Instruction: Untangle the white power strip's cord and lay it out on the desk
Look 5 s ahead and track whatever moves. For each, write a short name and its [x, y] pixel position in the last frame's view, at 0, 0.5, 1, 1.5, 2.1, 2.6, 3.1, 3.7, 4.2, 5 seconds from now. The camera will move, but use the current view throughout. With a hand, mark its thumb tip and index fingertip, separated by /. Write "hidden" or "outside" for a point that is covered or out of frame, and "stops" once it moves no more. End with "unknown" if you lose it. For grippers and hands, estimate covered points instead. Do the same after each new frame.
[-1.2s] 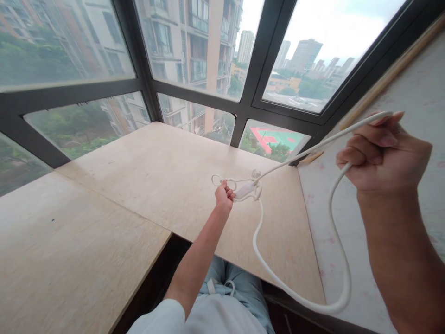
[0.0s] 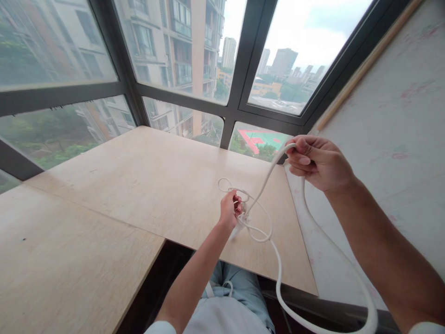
white power strip with cord: [239, 225] [238, 227] [236, 231] [240, 223] [238, 225] [237, 221] [238, 226] [238, 205] [291, 194] [268, 194]
left hand: [237, 189]/[235, 197] [240, 193]/[238, 203] [240, 189]/[238, 200] [246, 194]/[242, 205] [242, 192]/[240, 203] [237, 189]/[238, 198] [243, 197]/[243, 209] [222, 181]/[226, 187] [187, 186]/[193, 191] [211, 187]/[208, 196]
right hand: [296, 141]/[290, 151] [294, 140]/[290, 150] [289, 136]/[289, 148] [293, 135]/[292, 147] [292, 135]/[289, 146] [294, 134]/[292, 145] [277, 131]/[279, 141] [341, 104]/[343, 115] [438, 82]/outside [337, 141]/[345, 143]

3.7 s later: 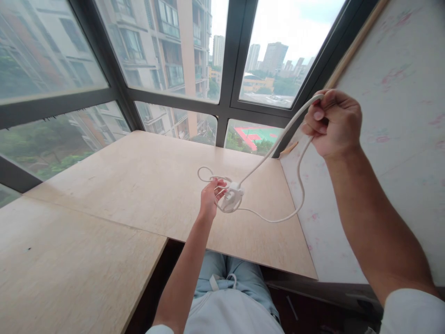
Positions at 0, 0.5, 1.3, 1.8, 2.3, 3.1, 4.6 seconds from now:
white power strip with cord: [232, 198] [282, 183] [261, 186] [257, 190] [261, 200] stops
left hand: [217, 178]/[221, 182] [184, 186]/[191, 189] [207, 183]/[205, 192] [199, 175]/[198, 182] [192, 178]/[191, 186] [193, 187]/[196, 193] [205, 196]/[208, 202]
right hand: [315, 94]/[317, 104] [404, 67]/[428, 52] [323, 130]/[329, 131] [306, 137]/[303, 143] [303, 174]/[303, 179] [261, 205]/[254, 191] [226, 215]/[224, 212]

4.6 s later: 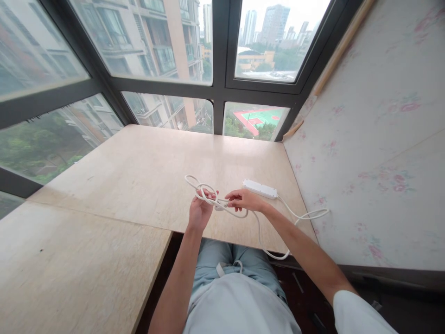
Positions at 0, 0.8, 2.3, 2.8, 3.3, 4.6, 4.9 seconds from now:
white power strip with cord: [261, 189] [263, 189] [264, 188] [254, 189] [250, 188] [261, 187] [247, 187]
left hand: [202, 189]/[207, 195] [197, 190]/[195, 195] [204, 192]/[207, 195] [204, 193]/[206, 194] [207, 189]/[213, 192] [223, 191]/[221, 185] [212, 185]/[213, 189]
right hand: [227, 206]/[225, 203] [241, 189]/[243, 192] [246, 184]/[245, 192] [249, 171]/[249, 173] [242, 176]/[238, 174] [237, 164]/[231, 167] [209, 159]/[206, 163]

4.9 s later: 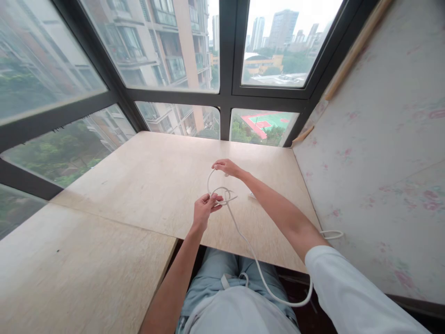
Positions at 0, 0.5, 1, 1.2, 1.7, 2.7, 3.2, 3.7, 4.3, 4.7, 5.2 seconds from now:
white power strip with cord: [253, 197] [263, 197] [263, 198] [263, 199] [255, 195] [263, 199] stops
left hand: [217, 194]/[218, 197] [206, 202]/[210, 203] [212, 211]/[208, 204] [209, 211]/[202, 202] [188, 210]/[190, 207] [195, 206]/[196, 204] [192, 212]/[191, 211] [183, 205]/[182, 203] [217, 227]/[216, 226] [209, 233]/[209, 229] [134, 209]/[137, 210]
right hand: [215, 167]/[212, 170] [210, 192]/[209, 190] [215, 214]/[214, 217] [222, 213]/[221, 214] [260, 203]/[262, 197] [220, 209]/[217, 207] [263, 199]/[269, 198] [251, 215]/[252, 213] [210, 248]/[201, 250] [223, 228]/[216, 222] [272, 173]/[272, 174]

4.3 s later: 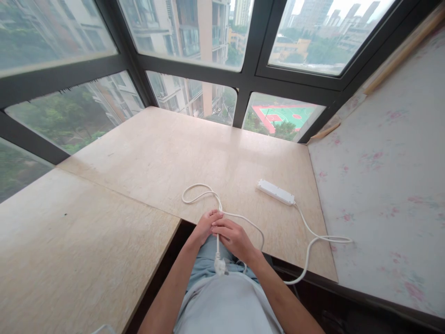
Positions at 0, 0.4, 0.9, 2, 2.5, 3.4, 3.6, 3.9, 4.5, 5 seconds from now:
left hand: [223, 213]/[222, 212] [216, 217]/[216, 214] [142, 184]/[145, 186] [145, 180]/[145, 180] [154, 196]/[156, 195] [202, 194]/[202, 198] [203, 189]/[201, 192] [193, 169]/[195, 171] [178, 182]/[178, 187] [163, 156]/[164, 157]
right hand: [216, 233]/[207, 233] [230, 215]/[224, 208] [289, 166]/[288, 168] [294, 164]/[298, 167] [280, 187]/[282, 188] [210, 182]/[210, 184] [213, 190]/[213, 191] [224, 193]/[223, 196] [260, 165]/[258, 167] [253, 190]/[258, 197]

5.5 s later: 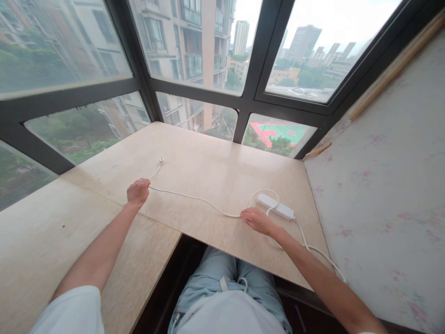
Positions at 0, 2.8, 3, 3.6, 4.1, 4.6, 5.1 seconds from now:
white power strip with cord: [276, 206] [306, 195] [307, 197] [307, 206] [301, 207] [308, 206] [298, 216]
left hand: [147, 185]/[151, 187] [199, 211]/[203, 212] [173, 199]/[177, 201] [155, 193]/[161, 192] [190, 193]/[195, 187] [244, 209]/[252, 206] [218, 198]/[216, 201]
right hand: [245, 220]/[240, 220] [297, 197]/[308, 198] [297, 201]/[310, 200] [292, 203]/[307, 205] [302, 207]/[305, 198] [301, 216]/[291, 207] [284, 217]/[283, 206]

